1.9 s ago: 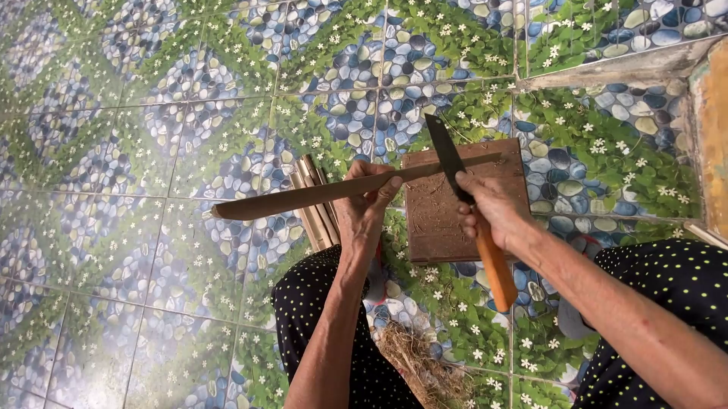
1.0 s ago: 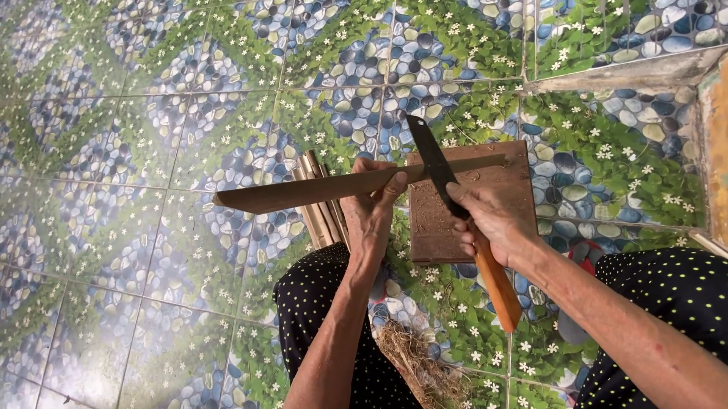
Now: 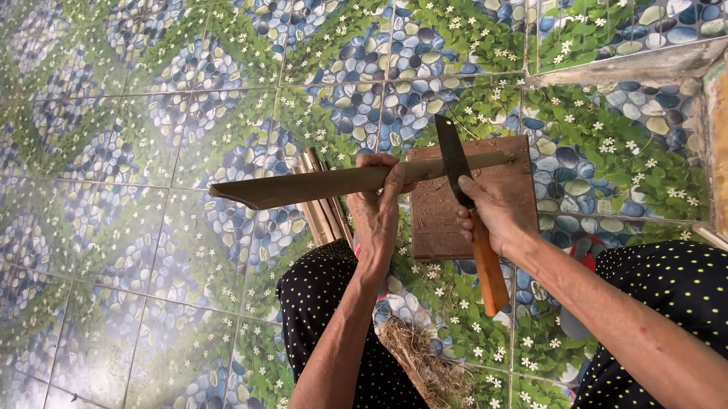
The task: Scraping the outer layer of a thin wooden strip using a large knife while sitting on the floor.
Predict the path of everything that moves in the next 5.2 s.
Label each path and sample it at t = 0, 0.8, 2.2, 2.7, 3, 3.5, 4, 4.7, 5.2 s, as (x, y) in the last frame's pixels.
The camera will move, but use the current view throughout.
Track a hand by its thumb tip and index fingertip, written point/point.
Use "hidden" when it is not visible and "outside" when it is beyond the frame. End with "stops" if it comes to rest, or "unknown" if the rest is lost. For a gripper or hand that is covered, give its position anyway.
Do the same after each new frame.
large knife with orange handle: (471, 211) (474, 211) (542, 208) (541, 212) (533, 214) (513, 221) (525, 217) (506, 224) (506, 213)
bamboo strip with slanted tip: (366, 178) (371, 170) (377, 177) (370, 178) (367, 177) (377, 181) (380, 188) (383, 173) (381, 174)
left hand: (401, 161)/(397, 160) (380, 170)/(373, 162) (395, 181)/(392, 171) (392, 181)/(393, 174) (391, 182)/(392, 176) (397, 185)/(400, 183) (408, 188)/(401, 183) (392, 166)/(383, 160) (379, 165)/(370, 163)
right hand: (460, 177)/(461, 193) (462, 179)/(464, 189) (531, 183)/(530, 193) (526, 184)/(526, 192) (516, 185)/(517, 192) (495, 193)/(492, 204) (511, 186)/(511, 195) (484, 192)/(489, 207) (499, 187)/(499, 190)

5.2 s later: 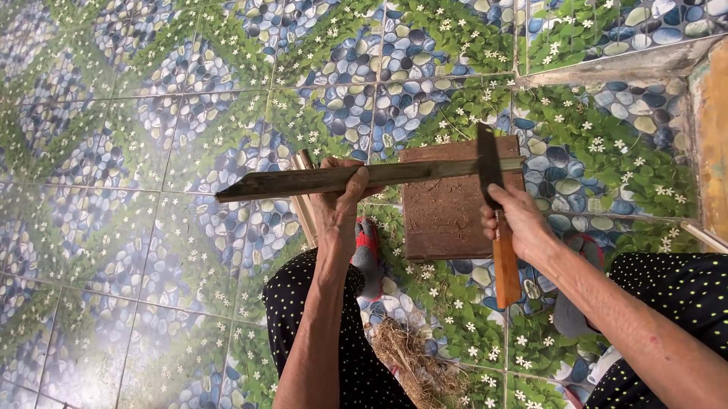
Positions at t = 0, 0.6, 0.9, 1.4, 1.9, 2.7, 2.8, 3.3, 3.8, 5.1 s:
large knife with orange handle: (497, 212) (489, 195) (482, 204) (512, 164) (503, 193) (507, 181) (507, 181) (545, 157) (693, 64) (507, 204)
bamboo strip with slanted tip: (371, 175) (378, 173) (431, 173) (433, 177) (428, 180) (431, 183) (433, 183) (450, 193) (503, 198) (479, 118)
left hand: (369, 166)/(360, 164) (382, 157)/(380, 155) (389, 146)/(391, 142) (439, 188)/(440, 172) (431, 185)/(437, 172) (434, 190)/(438, 176) (434, 190)/(440, 176) (446, 210)/(456, 192) (484, 236)/(502, 219) (436, 149)/(432, 149)
right hand: (490, 187)/(490, 190) (457, 202)/(474, 195) (451, 205)/(467, 207) (491, 152)/(490, 164) (473, 199)/(465, 164) (477, 179)/(473, 143) (474, 181)/(470, 148) (515, 151)/(516, 119) (689, 65)/(692, 44) (489, 179)/(471, 149)

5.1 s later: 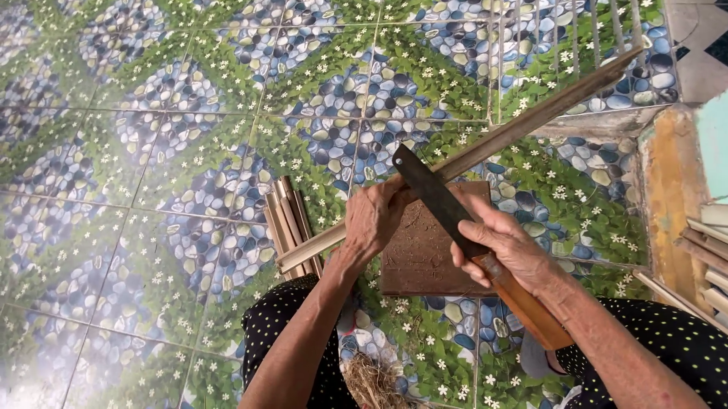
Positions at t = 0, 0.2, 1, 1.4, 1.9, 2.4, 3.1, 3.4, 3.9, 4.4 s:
large knife with orange handle: (479, 249) (487, 243) (519, 220) (540, 210) (536, 213) (525, 223) (563, 204) (568, 203) (562, 206) (505, 234)
bamboo strip with slanted tip: (455, 166) (443, 172) (433, 186) (426, 188) (422, 189) (423, 186) (425, 186) (417, 189) (405, 192) (433, 181)
left hand: (415, 192)/(412, 191) (410, 192)/(407, 195) (404, 195)/(402, 199) (396, 197)/(402, 194) (386, 201)/(390, 196) (382, 200)/(382, 200) (373, 205)/(366, 217) (367, 204)/(370, 206) (380, 207)/(379, 206) (403, 218)/(397, 194)
right hand: (463, 225)/(448, 194) (474, 217)/(458, 211) (505, 196)/(496, 195) (528, 184)/(516, 182) (524, 189)/(516, 193) (512, 203)/(501, 202) (551, 185)/(548, 191) (566, 174)/(550, 186) (561, 178)/(546, 196) (492, 208)/(480, 220)

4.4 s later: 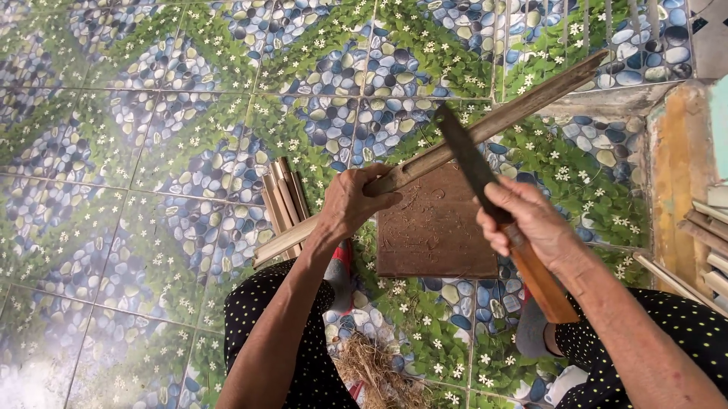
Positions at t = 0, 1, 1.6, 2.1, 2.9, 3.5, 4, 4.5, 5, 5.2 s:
large knife with orange handle: (503, 216) (512, 204) (496, 216) (520, 209) (541, 191) (473, 235) (503, 211) (501, 216) (550, 180) (541, 176)
bamboo strip with slanted tip: (430, 160) (428, 161) (430, 169) (434, 170) (417, 162) (421, 176) (416, 175) (426, 168) (339, 149) (250, 159)
left hand: (398, 199)/(393, 174) (389, 203)/(385, 175) (395, 202)/(395, 173) (387, 208)/(388, 190) (375, 203)/(372, 174) (403, 193)/(400, 181) (392, 192)/(387, 193) (393, 193)/(394, 193) (336, 155)/(342, 162) (258, 160)/(252, 130)
right hand: (490, 189)/(477, 201) (499, 179)/(482, 187) (484, 201)/(474, 205) (507, 192)/(499, 194) (532, 172)/(518, 171) (462, 211)/(452, 223) (500, 178)/(486, 190) (486, 197)/(475, 200) (546, 147)/(539, 151) (542, 144)/(526, 146)

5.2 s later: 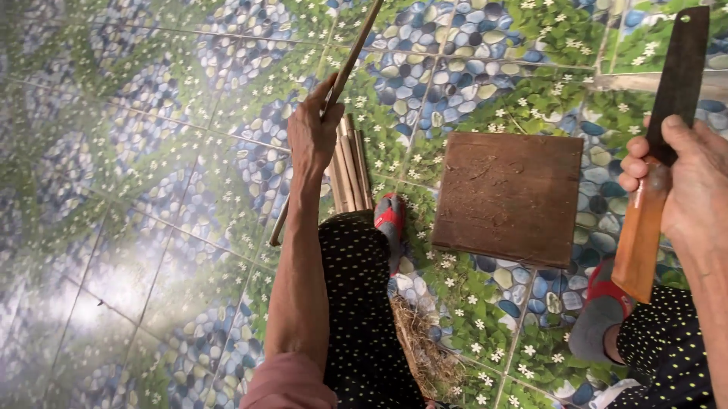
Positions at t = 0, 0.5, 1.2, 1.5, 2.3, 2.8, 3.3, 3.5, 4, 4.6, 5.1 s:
large knife with orange handle: (660, 159) (637, 193) (565, 197) (562, 193) outside outside outside outside outside outside outside
bamboo strip with slanted tip: (330, 105) (315, 168) (318, 179) hidden hidden hidden hidden hidden hidden hidden hidden
left hand: (336, 106)/(334, 75) (320, 200)/(304, 187) (467, 129)/(473, 98) (512, 160)/(570, 132) (515, 168)/(534, 140) (533, 173)/(552, 149) (527, 172)/(548, 150) (525, 180)/(543, 152) (476, 189)/(496, 162) (511, 189)/(536, 164) (525, 184)/(544, 161)
right hand: (671, 120)/(647, 121) (659, 143)/(629, 133) (559, 167)/(552, 165) (577, 171)/(574, 161) outside outside outside outside outside outside outside

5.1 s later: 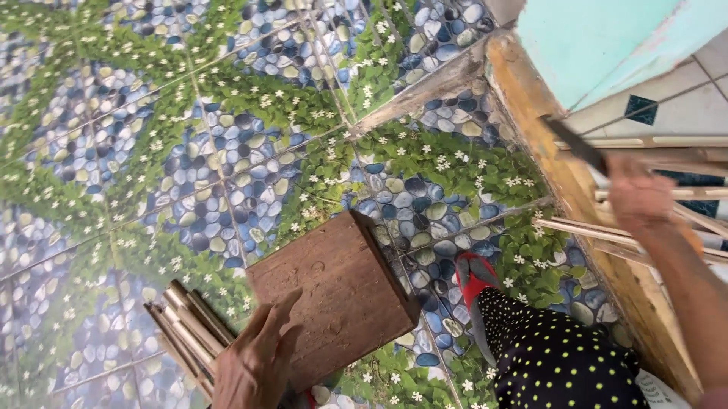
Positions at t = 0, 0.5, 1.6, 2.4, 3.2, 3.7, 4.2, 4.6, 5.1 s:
large knife with orange handle: (623, 178) hidden (342, 299) (346, 316) (322, 356) (312, 361) (324, 343) (318, 359) (288, 333)
narrow bamboo strip: (682, 159) hidden (172, 353) (138, 408) outside (135, 404) (154, 399) (174, 379) (180, 380)
left hand: (295, 326)/(298, 290) (270, 330)/(259, 299) (125, 350)/(138, 344) outside outside outside outside/(79, 408) (119, 400)/(106, 388) (128, 399)/(118, 388)

